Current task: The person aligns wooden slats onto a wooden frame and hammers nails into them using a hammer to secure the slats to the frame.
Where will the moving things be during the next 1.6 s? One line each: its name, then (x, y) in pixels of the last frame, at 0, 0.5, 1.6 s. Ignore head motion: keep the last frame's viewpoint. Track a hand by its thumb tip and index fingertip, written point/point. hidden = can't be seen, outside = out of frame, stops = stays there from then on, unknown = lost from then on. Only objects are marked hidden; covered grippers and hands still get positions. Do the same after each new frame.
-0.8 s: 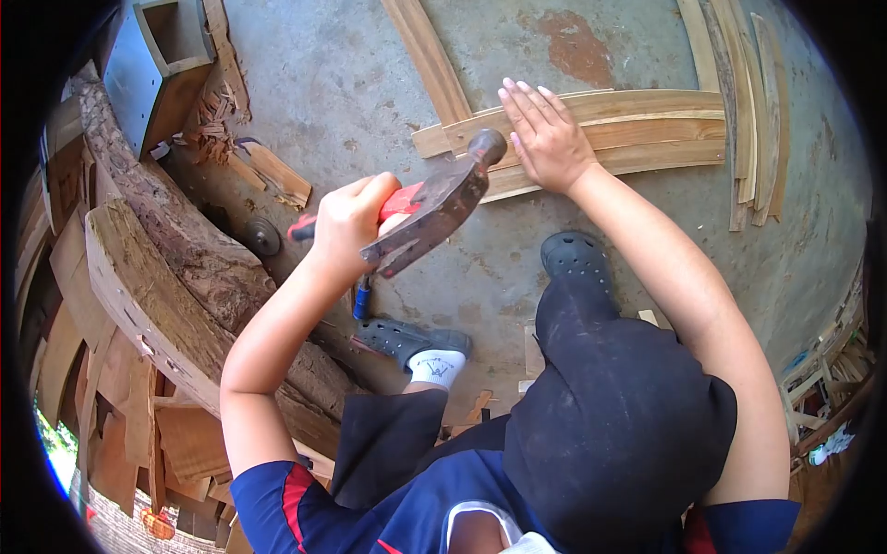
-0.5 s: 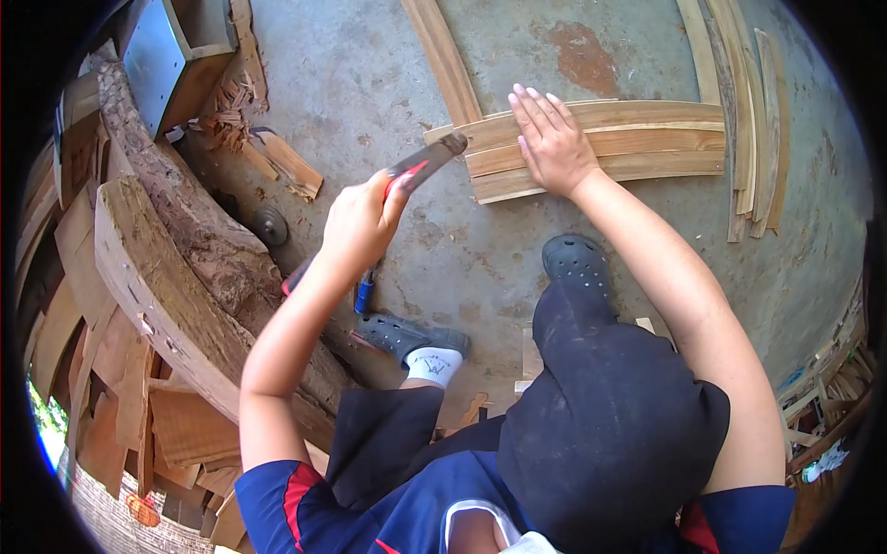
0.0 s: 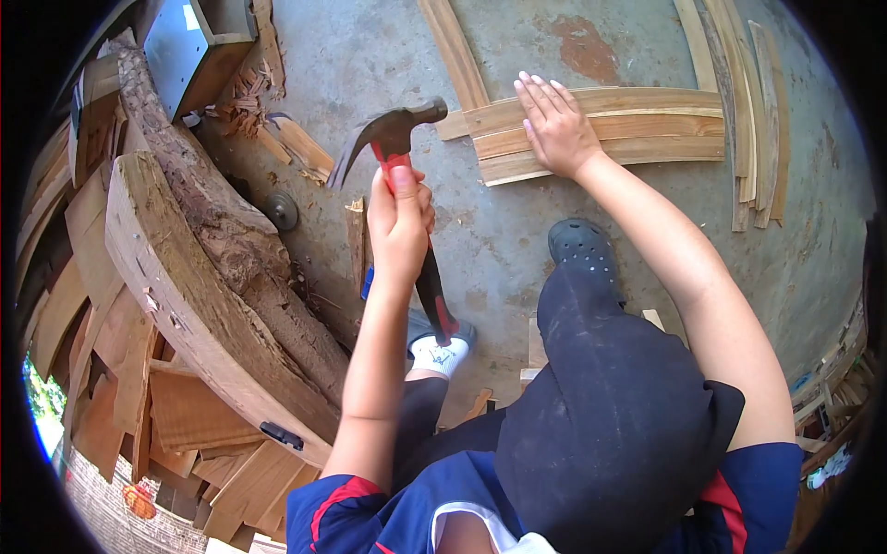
claw hammer with red and black handle: (398, 173) (424, 177) (420, 192)
left hand: (409, 169)/(422, 174) (442, 167)/(435, 178) (429, 196)/(443, 194)

